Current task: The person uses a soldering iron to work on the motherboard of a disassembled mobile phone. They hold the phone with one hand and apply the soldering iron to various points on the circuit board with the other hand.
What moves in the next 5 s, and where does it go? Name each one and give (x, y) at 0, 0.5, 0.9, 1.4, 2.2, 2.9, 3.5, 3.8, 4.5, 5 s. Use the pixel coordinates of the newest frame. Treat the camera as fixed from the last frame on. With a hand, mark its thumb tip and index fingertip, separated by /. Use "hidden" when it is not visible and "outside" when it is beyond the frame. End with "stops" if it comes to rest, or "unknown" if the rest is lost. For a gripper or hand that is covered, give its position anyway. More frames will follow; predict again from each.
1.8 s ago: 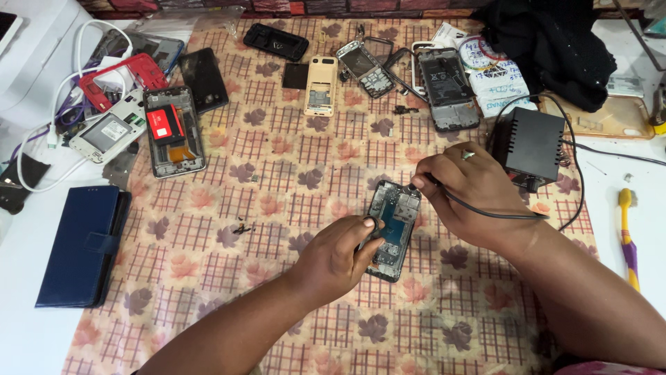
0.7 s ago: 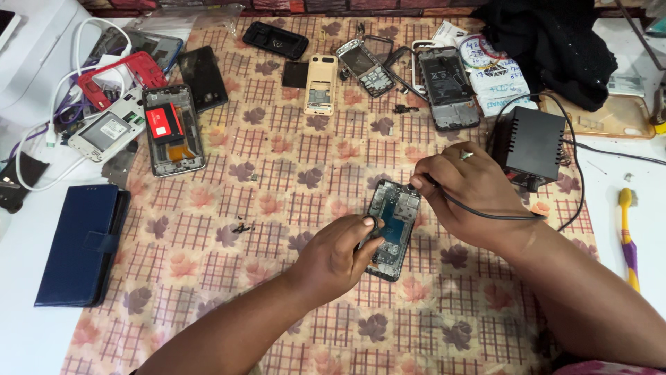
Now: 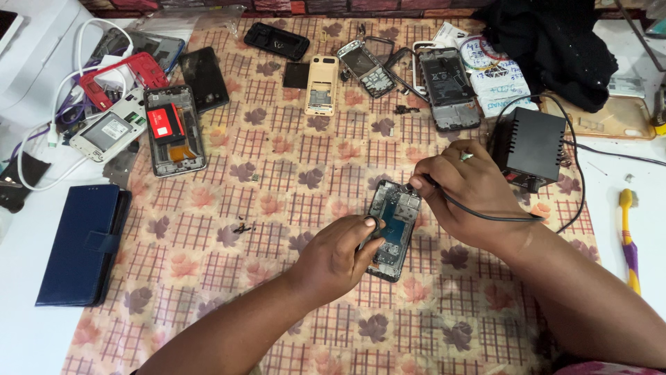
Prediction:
right hand: (414, 181)/(422, 173) (412, 183)/(421, 176) (406, 190)/(414, 186) (422, 167)/(428, 164) (415, 175)/(424, 169) (413, 179)/(422, 171) stops

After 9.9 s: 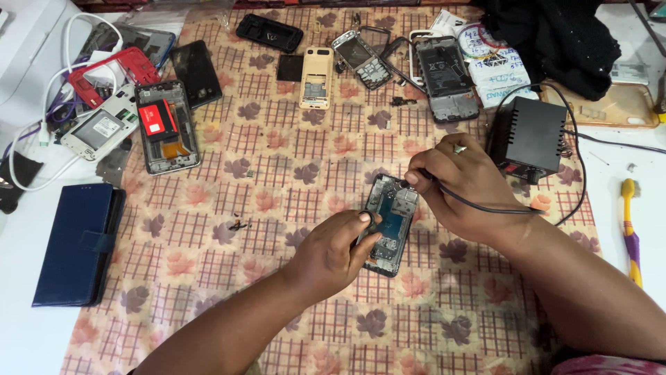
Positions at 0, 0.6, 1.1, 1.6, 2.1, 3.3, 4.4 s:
black corded soldering iron: (421, 173) (420, 174) (415, 185) (410, 186) (423, 199) (434, 193) (430, 197)
right hand: (410, 177)/(415, 170) (409, 179)/(414, 171) (402, 186)/(406, 182) (399, 188)/(403, 183) (416, 199)/(421, 195) (437, 191)/(442, 186) (434, 199)/(437, 193)

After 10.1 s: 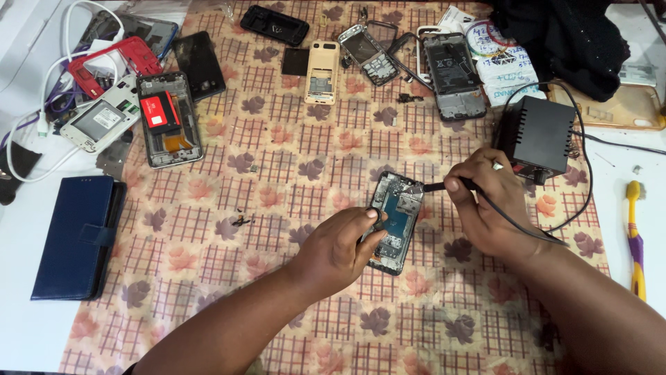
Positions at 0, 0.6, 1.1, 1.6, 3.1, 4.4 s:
black corded soldering iron: (442, 186) (442, 191) (440, 193) (426, 207) (441, 190) (441, 191)
right hand: (449, 180)/(454, 180) (448, 187)/(452, 183) (444, 189)/(450, 187) (425, 211)/(433, 210) (446, 186)/(451, 183) (448, 187)/(451, 186)

